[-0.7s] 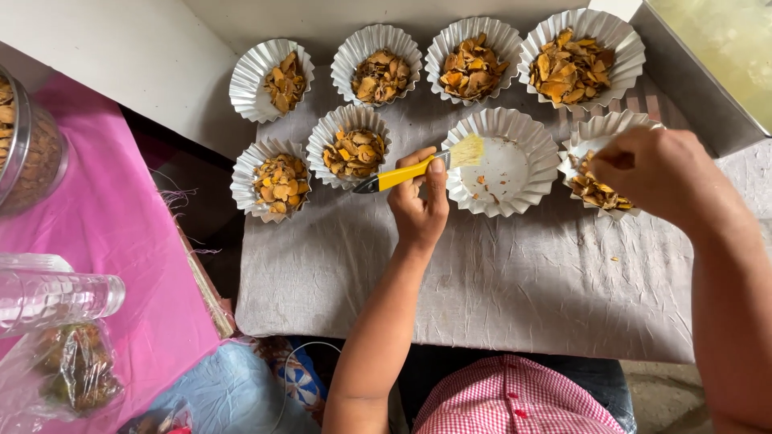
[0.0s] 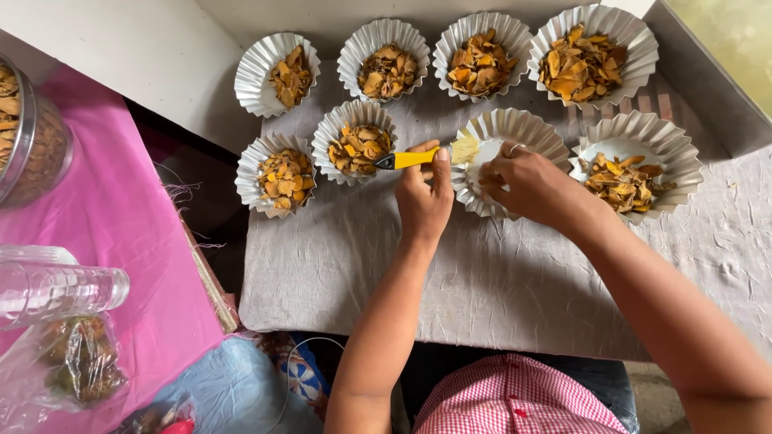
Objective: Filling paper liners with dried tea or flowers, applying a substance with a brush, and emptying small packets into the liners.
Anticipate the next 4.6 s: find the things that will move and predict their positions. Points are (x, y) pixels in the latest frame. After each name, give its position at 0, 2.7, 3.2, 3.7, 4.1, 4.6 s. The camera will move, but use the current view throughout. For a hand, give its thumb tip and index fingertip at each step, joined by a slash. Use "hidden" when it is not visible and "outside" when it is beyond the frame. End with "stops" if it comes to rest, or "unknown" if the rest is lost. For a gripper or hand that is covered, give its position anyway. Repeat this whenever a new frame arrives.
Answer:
yellow-handled brush: (426, 157) (362, 116) stops
fluted metal tin: (511, 159) hidden hidden hidden hidden outside
fluted metal tin: (635, 166) (634, 166) (517, 174) (506, 171) (529, 167) (552, 167)
left hand: (442, 152)/(438, 143) (582, 212)/(586, 202) (503, 222)/(498, 219) (506, 224)/(498, 207) (515, 221)/(520, 204) (568, 225)/(572, 193)

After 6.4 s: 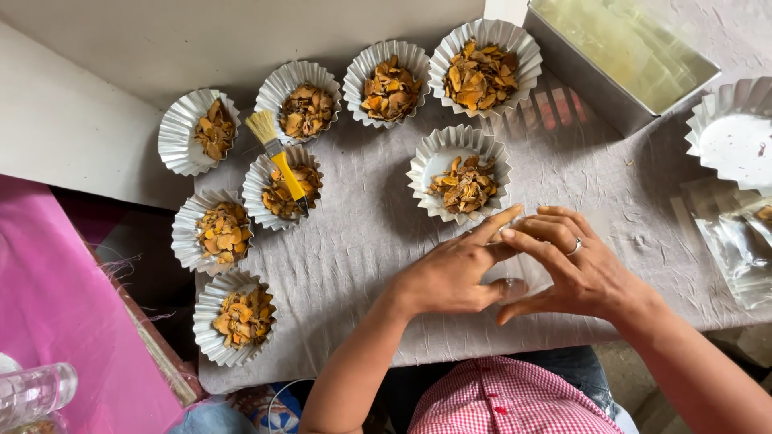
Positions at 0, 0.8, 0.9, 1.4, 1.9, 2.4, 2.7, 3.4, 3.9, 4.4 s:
small clear plastic bag: (521, 259) (550, 170) (542, 170) (537, 174) (531, 164) (497, 159) (483, 159) (474, 158) (480, 160) (477, 143)
left hand: (532, 292)/(530, 256) (466, 209)/(470, 160) (456, 200)/(469, 161) (447, 199)/(462, 168) (458, 183)/(463, 167) (458, 173)/(465, 148) (452, 164)/(453, 142) (444, 154)/(450, 134) (453, 136)/(463, 132) (457, 157)/(467, 157)
right hand: (496, 317)/(510, 230) (523, 208)/(547, 126) (519, 211)/(539, 132) (512, 213)/(525, 139) (506, 210)/(506, 129) (470, 198)/(473, 119) (450, 195)/(461, 119) (439, 194)/(461, 118) (443, 186)/(470, 114) (457, 196)/(496, 93)

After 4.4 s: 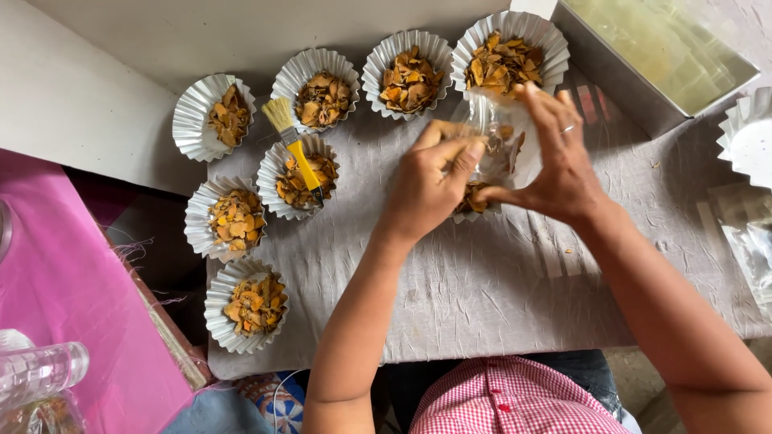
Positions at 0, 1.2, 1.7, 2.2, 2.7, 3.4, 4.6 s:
small clear plastic bag: (502, 137) (505, 146) (509, 147) (493, 156) (503, 139) (493, 154) (488, 159)
left hand: (483, 151)/(492, 152) (455, 197)/(450, 170) (461, 193)/(456, 179) (465, 163)/(449, 149) (437, 162)/(437, 151) (441, 195)/(445, 181) (435, 146)/(450, 132)
right hand: (477, 191)/(526, 86) (493, 184)/(508, 105) (494, 181)/(506, 112) (467, 192)/(488, 118) (486, 172)/(519, 96) (479, 187)/(498, 113) (480, 193)/(496, 123)

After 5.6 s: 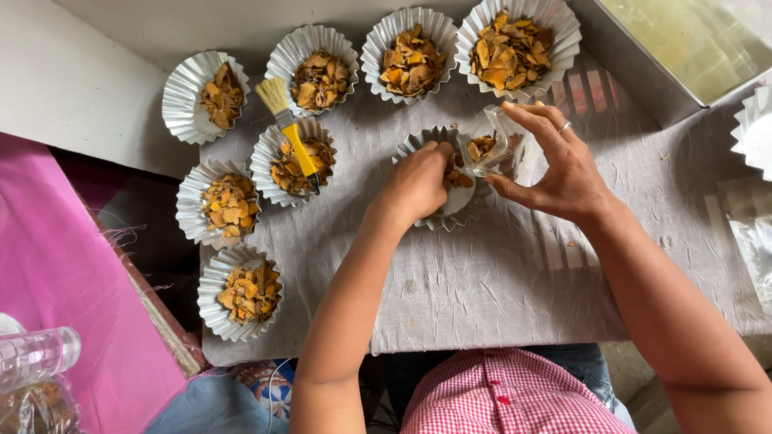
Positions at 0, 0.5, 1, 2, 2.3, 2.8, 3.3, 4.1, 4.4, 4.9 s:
small clear plastic bag: (495, 145) (486, 158) (491, 157) (478, 122) (478, 124) (475, 131) (474, 127) (499, 163) (503, 169) (524, 128)
left hand: (439, 186)/(446, 171) (447, 167)/(451, 153) (465, 131)/(478, 128) (459, 151)/(460, 135) (457, 152)/(456, 135) (453, 157)/(453, 139) (437, 149)/(438, 133) (500, 186)/(503, 170) (514, 210)/(506, 168) (432, 196)/(438, 166)
right hand: (489, 179)/(506, 107) (478, 184)/(489, 117) (480, 186)/(495, 115) (526, 126)/(518, 115) (528, 129)/(519, 123) (526, 133)/(517, 136) (520, 144)/(519, 154) (467, 198)/(515, 110) (482, 188)/(516, 125) (505, 156)/(550, 90)

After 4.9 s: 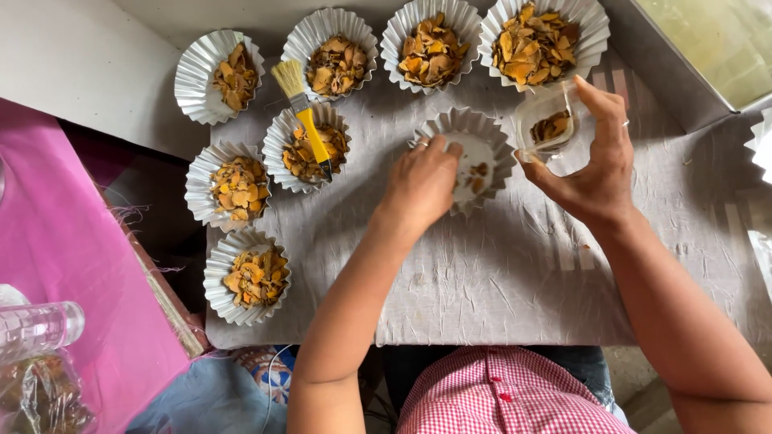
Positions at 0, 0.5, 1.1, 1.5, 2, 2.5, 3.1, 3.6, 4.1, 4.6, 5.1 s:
small clear plastic bag: (549, 124) (534, 133) (529, 138) (518, 145) (530, 136) (521, 141) (513, 148) stops
left hand: (445, 190)/(453, 159) (445, 183)/(455, 157) (438, 181)/(449, 184) (478, 139)/(482, 132) (440, 201)/(451, 170) (439, 179)/(449, 166) (464, 158)/(465, 150) (433, 193)/(442, 179) (438, 178)/(450, 169) (464, 141)/(466, 134) (506, 172)/(486, 132)
right hand: (526, 152)/(580, 86) (512, 163)/(558, 96) (510, 171)/(545, 100) (499, 175)/(525, 105) (506, 168)/(542, 91) (499, 173)/(532, 101) (493, 181)/(520, 107) (498, 181)/(523, 105) (499, 179)/(528, 104) (496, 180)/(524, 104) (489, 188)/(527, 109)

